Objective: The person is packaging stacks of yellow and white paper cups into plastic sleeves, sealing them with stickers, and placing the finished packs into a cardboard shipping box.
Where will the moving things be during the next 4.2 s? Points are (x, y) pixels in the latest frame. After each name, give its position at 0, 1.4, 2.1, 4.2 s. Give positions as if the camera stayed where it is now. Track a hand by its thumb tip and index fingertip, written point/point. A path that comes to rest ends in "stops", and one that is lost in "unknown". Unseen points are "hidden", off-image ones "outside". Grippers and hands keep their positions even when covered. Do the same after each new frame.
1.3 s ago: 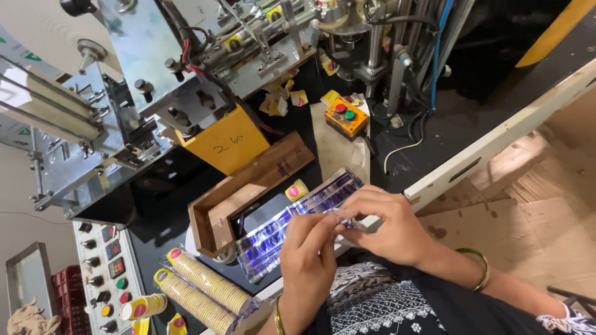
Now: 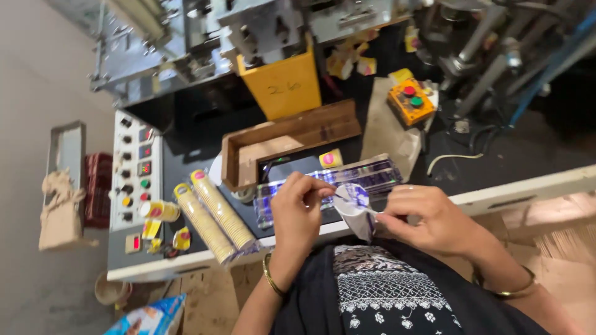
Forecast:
printed plastic sleeve of yellow cups: (355, 210) (232, 213) stops
left hand: (328, 189)/(330, 189) (315, 200)/(317, 183) (262, 151)/(265, 142) (407, 16)/outside
right hand: (380, 220)/(392, 220) (395, 237)/(387, 222) (390, 217)/(388, 201) (461, 192)/(449, 173)

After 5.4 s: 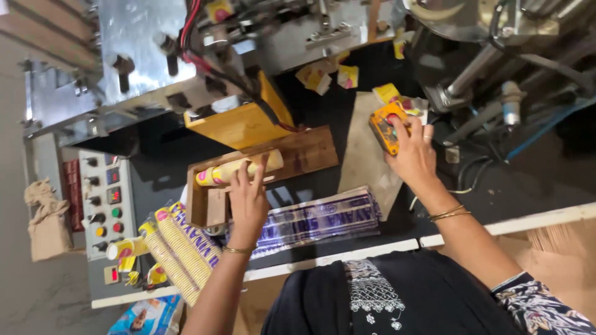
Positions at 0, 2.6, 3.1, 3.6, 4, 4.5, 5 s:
loose stack of yellow paper cups: (239, 168) (249, 155) stops
bunch of yellow cup blanks with pink circles: hidden hidden (290, 134) (290, 187) (281, 178) (311, 116) (287, 148)
left hand: (261, 186)/(265, 154) (147, 240)/(135, 217) (285, 194)/(268, 142) (285, 163)/(289, 161) (275, 155)/(278, 153) (300, 115)/(311, 91) (279, 166)/(298, 142)
right hand: (385, 155)/(391, 118) outside (307, 121)/(299, 112) (249, 7)/outside (239, 7)/(234, 1) (350, 84)/(338, 75) (233, 17)/(230, 10)

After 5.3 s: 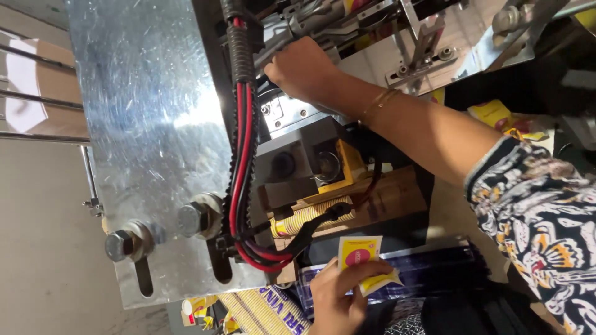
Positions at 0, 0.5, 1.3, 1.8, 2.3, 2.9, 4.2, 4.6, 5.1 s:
bunch of yellow cup blanks with pink circles: (365, 264) (382, 309) (297, 299) (310, 294) (350, 298) (288, 305) (399, 289) (398, 284) (434, 278)
yellow cup blank with grey circles: hidden hidden hidden hidden hidden (212, 313) (377, 310) (377, 309) (406, 294)
left hand: (356, 290)/(381, 266) (393, 324)/(390, 305) (273, 317)/(234, 286) (172, 59)/(176, 62) unknown
right hand: (282, 76)/(286, 75) (495, 204)/(494, 188) (297, 291)/(296, 253) (294, 290)/(294, 287) (329, 298)/(330, 290) (278, 323)/(273, 280) (492, 222)/(513, 192) (487, 217)/(511, 190) (434, 307)/(410, 260)

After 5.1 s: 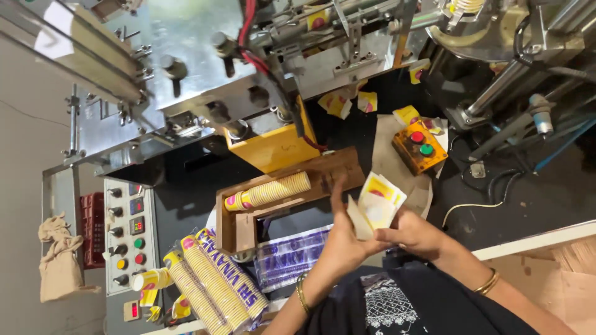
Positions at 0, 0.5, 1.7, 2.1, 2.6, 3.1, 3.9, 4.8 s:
bunch of yellow cup blanks with pink circles: (380, 203) (395, 226) (331, 244) (370, 249) (427, 241) (409, 216) (405, 206) (391, 225)
yellow cup blank with grey circles: (359, 220) (367, 237) (314, 252) (303, 219) (296, 204) (309, 209) (328, 208) (321, 205)
left hand: (393, 243)/(338, 179) (366, 269)/(332, 211) (291, 266)/(295, 258) (282, 237)/(285, 228) (289, 217)/(284, 207) (293, 216)/(294, 207) (309, 214)/(310, 203) (319, 214)/(322, 209)
right hand: (380, 230)/(363, 206) (359, 234)/(352, 216) (322, 225)/(312, 217) (370, 220)/(359, 219) (423, 213)/(414, 219) (422, 189)/(390, 191) (407, 185)/(386, 177) (368, 238)/(362, 206)

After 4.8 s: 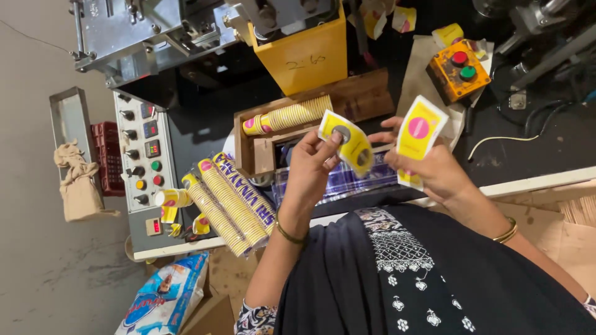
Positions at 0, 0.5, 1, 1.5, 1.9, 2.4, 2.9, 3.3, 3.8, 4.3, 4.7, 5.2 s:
bunch of yellow cup blanks with pink circles: (418, 141) (406, 169) (445, 181) (478, 175) (488, 166) (487, 154) (446, 154) (396, 176) (352, 183) (293, 171) (286, 168) (314, 179)
yellow cup blank with grey circles: (346, 142) (361, 169) (331, 167) (364, 255) (331, 172) (279, 147) (200, 134) (215, 142) stops
left hand: (339, 135)/(342, 131) (354, 179)/(348, 166) (337, 180)/(334, 175) (331, 211)/(342, 197) (364, 167)/(355, 155) (273, 135)/(267, 130) (191, 141)/(191, 137) (202, 142)/(188, 136) (214, 144)/(202, 132) (280, 220)/(254, 169) (271, 204)/(266, 167) (300, 214)/(288, 182)
right hand: (392, 156)/(386, 125) (375, 192)/(373, 154) (407, 183)/(412, 157) (448, 172)/(448, 159) (461, 165)/(458, 153) (462, 149)/(458, 140) (426, 151)/(420, 146) (379, 169)/(376, 163) (339, 172)/(337, 171) (305, 154)/(288, 140) (316, 159)/(286, 139) (322, 186)/(322, 137)

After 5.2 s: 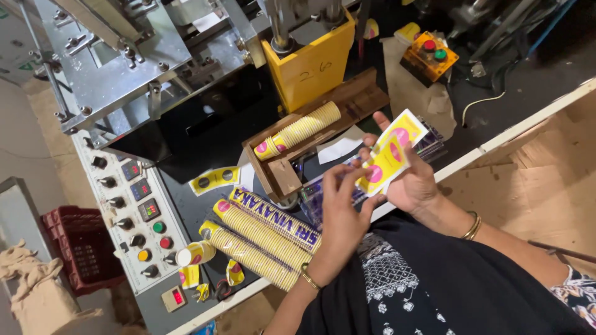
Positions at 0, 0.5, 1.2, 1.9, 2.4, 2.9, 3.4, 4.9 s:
bunch of yellow cup blanks with pink circles: (391, 153) (434, 147) (448, 136) (422, 141) (428, 137) (443, 138) (429, 137) (342, 152)
yellow cup blank with grey circles: (340, 146) (347, 143) (338, 144) (384, 145) (393, 140) (341, 137) (222, 187) (230, 187)
left hand: (382, 197)/(364, 165) (360, 157)/(354, 149) (345, 153)/(343, 138) (381, 151)/(386, 144) (395, 144)/(395, 141) (329, 147)/(324, 146) (196, 184)/(205, 184) (334, 157)/(322, 153)
right hand: (418, 147)/(378, 116) (425, 139)/(416, 128) (452, 120)/(442, 116) (431, 133)/(408, 125) (429, 144)/(415, 126) (443, 131)/(427, 128) (425, 125)/(408, 130) (448, 117)/(443, 113)

